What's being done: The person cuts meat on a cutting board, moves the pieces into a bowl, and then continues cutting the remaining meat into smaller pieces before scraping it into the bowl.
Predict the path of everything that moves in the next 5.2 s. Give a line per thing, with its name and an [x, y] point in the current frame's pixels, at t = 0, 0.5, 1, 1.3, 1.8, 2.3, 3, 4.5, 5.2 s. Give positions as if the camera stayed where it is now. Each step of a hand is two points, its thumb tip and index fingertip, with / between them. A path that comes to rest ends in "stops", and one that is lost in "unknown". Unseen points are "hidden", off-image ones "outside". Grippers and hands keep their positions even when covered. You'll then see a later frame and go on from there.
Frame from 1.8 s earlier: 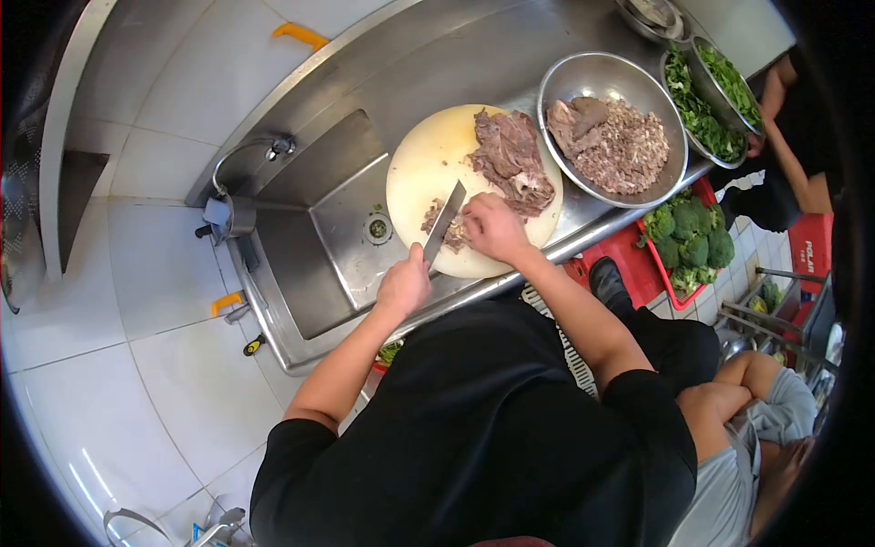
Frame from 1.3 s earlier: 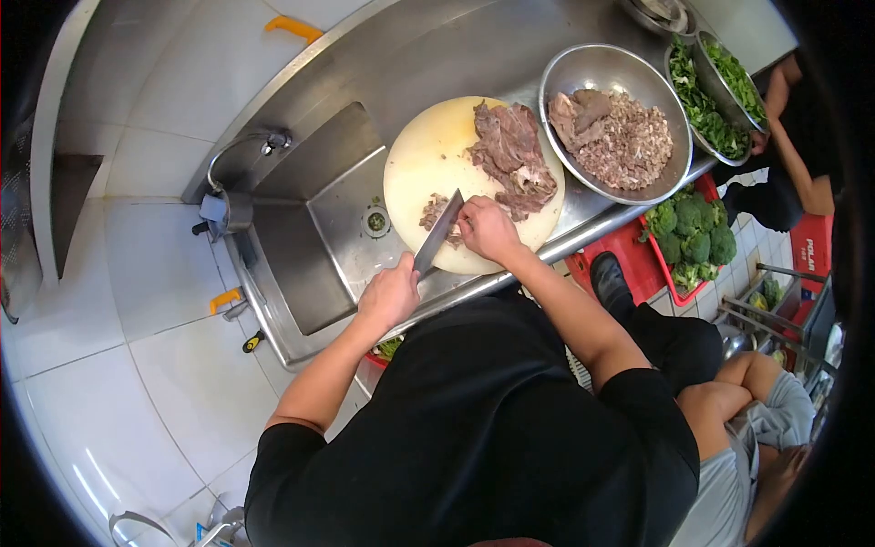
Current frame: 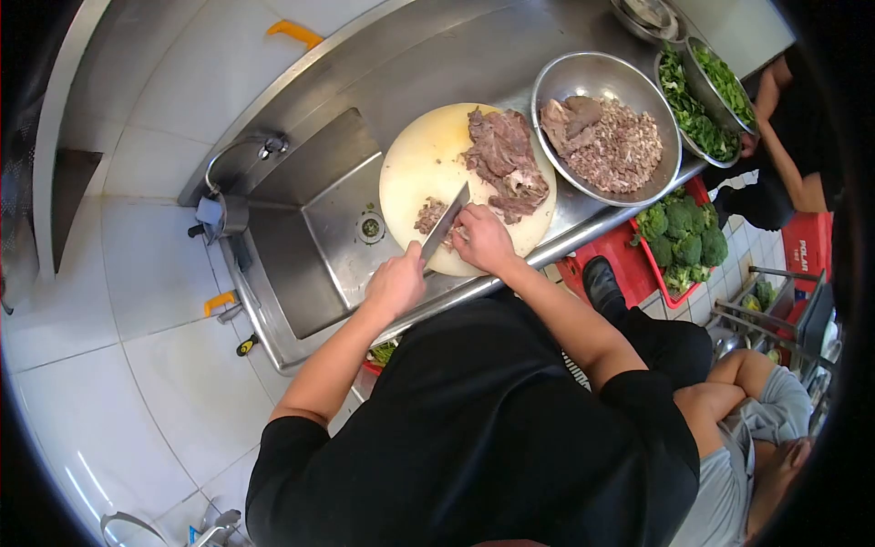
cleaver with wooden handle: [442, 227] [437, 241] [439, 220] [440, 231] [446, 222] [430, 239] [443, 240] [452, 244] [452, 229]
left hand: [421, 265]/[413, 257] [419, 277]/[410, 269] [422, 260]/[413, 255] [418, 271]/[410, 265] [426, 256]/[417, 250] [408, 279]/[399, 277] [428, 277]/[420, 271] [435, 281]/[425, 275] [433, 269]/[424, 263]
right hand: [458, 236]/[460, 225] [460, 233]/[460, 226] [460, 244]/[463, 226] [462, 240]/[460, 229] [462, 240]/[461, 224] [446, 249]/[460, 222] [462, 241]/[465, 226] [473, 240]/[472, 233] [476, 252]/[482, 221]

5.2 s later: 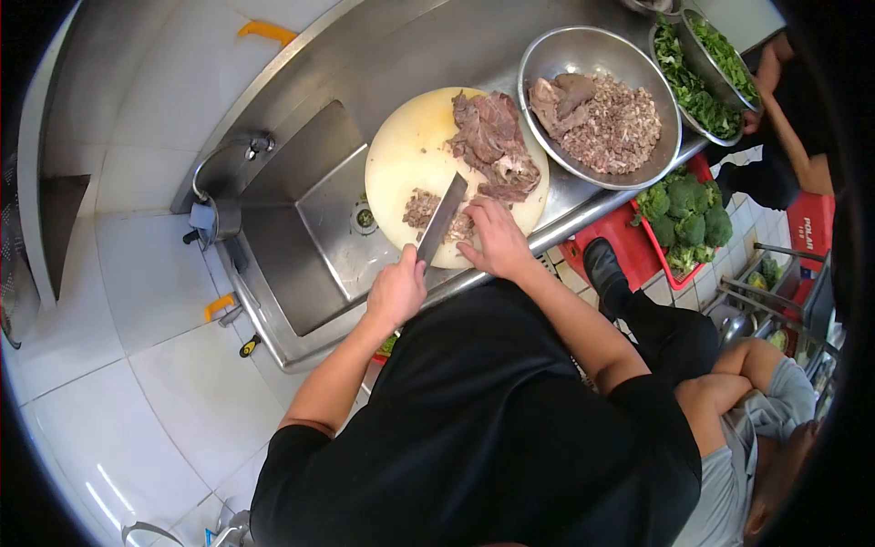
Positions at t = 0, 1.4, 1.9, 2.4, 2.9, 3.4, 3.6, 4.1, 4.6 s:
cleaver with wooden handle: [439, 222] [446, 230] [454, 226] [457, 226] [458, 231] [437, 233] [452, 245] [465, 235] [464, 243]
left hand: [422, 264]/[412, 259] [426, 271]/[417, 265] [435, 267]/[426, 262] [439, 266]/[429, 259] [441, 277]/[431, 270] [422, 280]/[412, 275] [433, 287]/[424, 281] [448, 278]/[440, 272] [445, 279]/[436, 273]
right hand: [466, 244]/[470, 211] [467, 236]/[468, 228] [472, 232]/[471, 228] [475, 230]/[475, 226] [484, 234]/[482, 224] [470, 247]/[477, 225] [482, 243]/[485, 229] [484, 244]/[485, 234] [487, 237]/[488, 232]

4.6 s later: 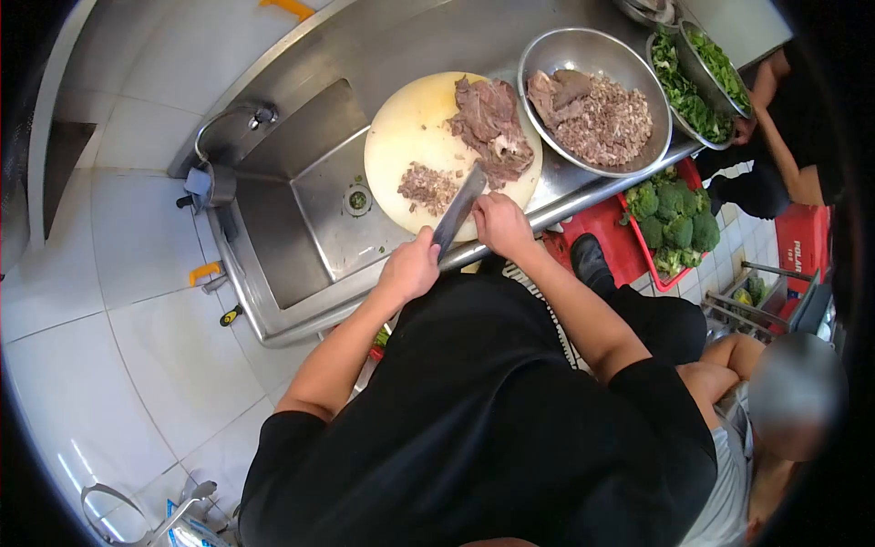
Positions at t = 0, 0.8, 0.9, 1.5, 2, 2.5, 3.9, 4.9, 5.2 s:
cleaver with wooden handle: [457, 213] [388, 203] [398, 204] [458, 172] [578, 117] [392, 184] [352, 185] [363, 173] [398, 170]
pile of diced meat: [431, 189] [422, 180] [422, 176] [490, 136] [609, 124] hidden hidden hidden hidden
long piece of cooked meat: hidden hidden hidden hidden hidden [470, 116] [405, 174] [414, 169] [412, 156]
left hand: [436, 247]/[427, 242] [385, 224]/[388, 221] [398, 223]/[400, 218] [456, 214]/[459, 195] [566, 143]/[557, 133] [386, 212]/[377, 205] [343, 220]/[339, 210] [356, 211]/[350, 208] [379, 215]/[372, 211]
right hand: [479, 211]/[480, 207] [404, 190]/[437, 156] [398, 186]/[427, 151] [469, 136]/[498, 114] [637, 91]/[639, 92] [477, 111]/[490, 94] [424, 204]/[402, 185] [425, 131]/[427, 118] [405, 185]/[408, 178]

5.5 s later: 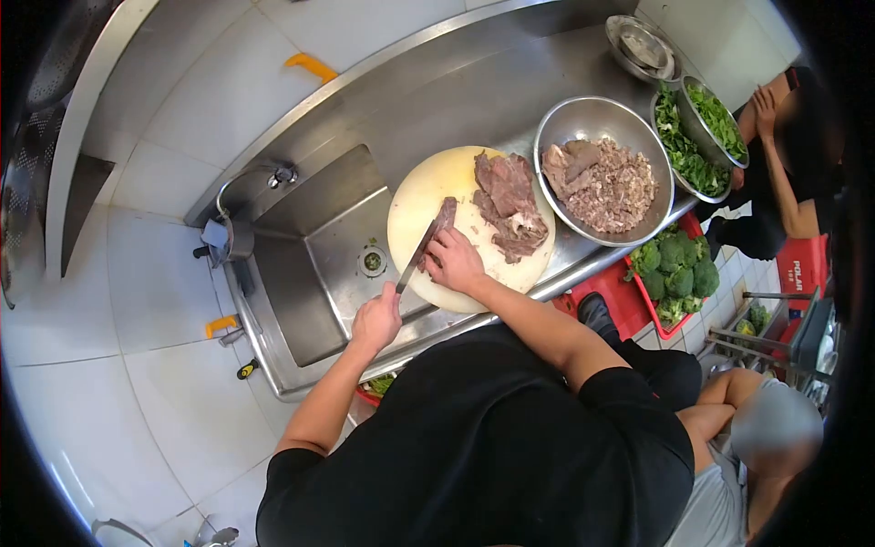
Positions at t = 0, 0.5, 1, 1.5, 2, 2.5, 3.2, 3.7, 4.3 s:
cleaver with wooden handle: [414, 258] [434, 218] [452, 162] [424, 253] [457, 174] [439, 209] [418, 244] [436, 233] [450, 156]
left hand: [397, 298]/[390, 294] [421, 258]/[413, 252] [439, 182]/[432, 178] [410, 294]/[402, 290] [447, 210]/[436, 206] [427, 245]/[419, 240] [407, 282]/[400, 279] [424, 279]/[417, 272] [439, 177]/[433, 171]
right hand: [430, 258]/[432, 251] [433, 259]/[434, 251] [437, 260]/[435, 252] [440, 254]/[441, 247] [441, 255]/[440, 244] [453, 250]/[454, 239] [448, 245]/[449, 240] [444, 257]/[445, 245] [448, 260]/[446, 248]

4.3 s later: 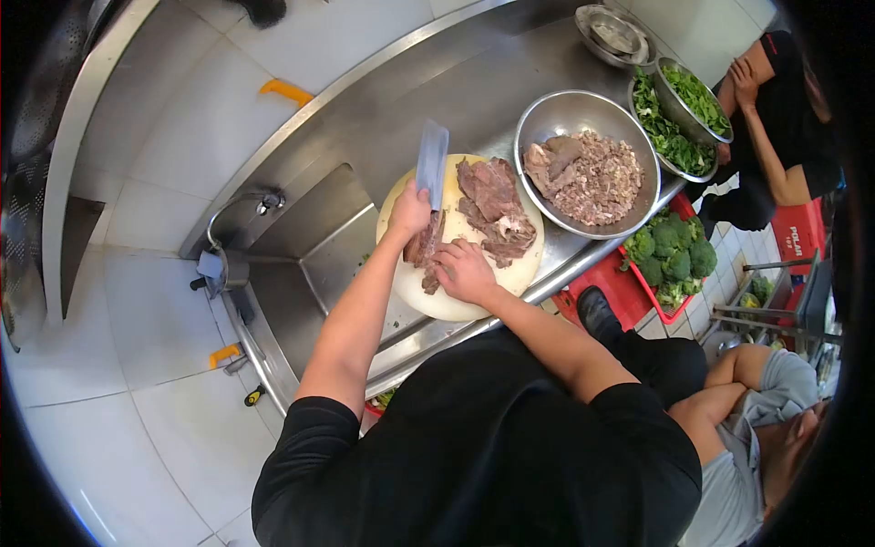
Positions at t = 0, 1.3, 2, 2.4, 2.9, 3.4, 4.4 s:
cleaver with wooden handle: [431, 167] [445, 179] [419, 300] [431, 264] [422, 283] [425, 276] [416, 271]
long piece of cooked meat: [425, 246] [431, 274] [426, 236] stops
small slice of cooked meat: hidden hidden hidden hidden hidden [507, 240] [457, 200]
left hand: [422, 189]/[415, 184] [438, 213]/[429, 209] [409, 341]/[402, 335] [419, 311]/[411, 307] [409, 325]/[401, 319] [412, 312]/[405, 307] [402, 293]/[397, 291]
right hand: [439, 271]/[435, 259] [438, 287]/[438, 276] [439, 288]/[438, 283] [439, 288]/[438, 282] [443, 285]/[441, 282] [476, 266]/[467, 252] [462, 193]/[465, 193]

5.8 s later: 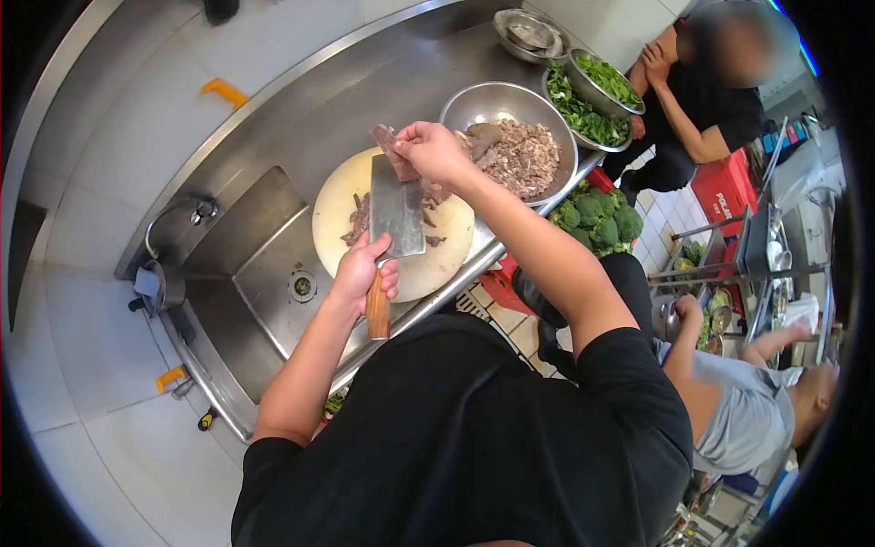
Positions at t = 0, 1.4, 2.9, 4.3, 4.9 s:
cleaver with wooden handle: [395, 216] [322, 257] [360, 268] [378, 259] [378, 252]
small slice of cooked meat: [395, 153] [372, 262] [382, 264] stops
left hand: [387, 229]/[388, 228] [322, 278]/[326, 276] [354, 309]/[346, 307] [374, 299]/[364, 295] [370, 292]/[360, 287]
right hand: [394, 144]/[396, 144] [418, 192]/[422, 171] [391, 264]/[385, 256] [391, 263]/[388, 258] [396, 265]/[392, 259]

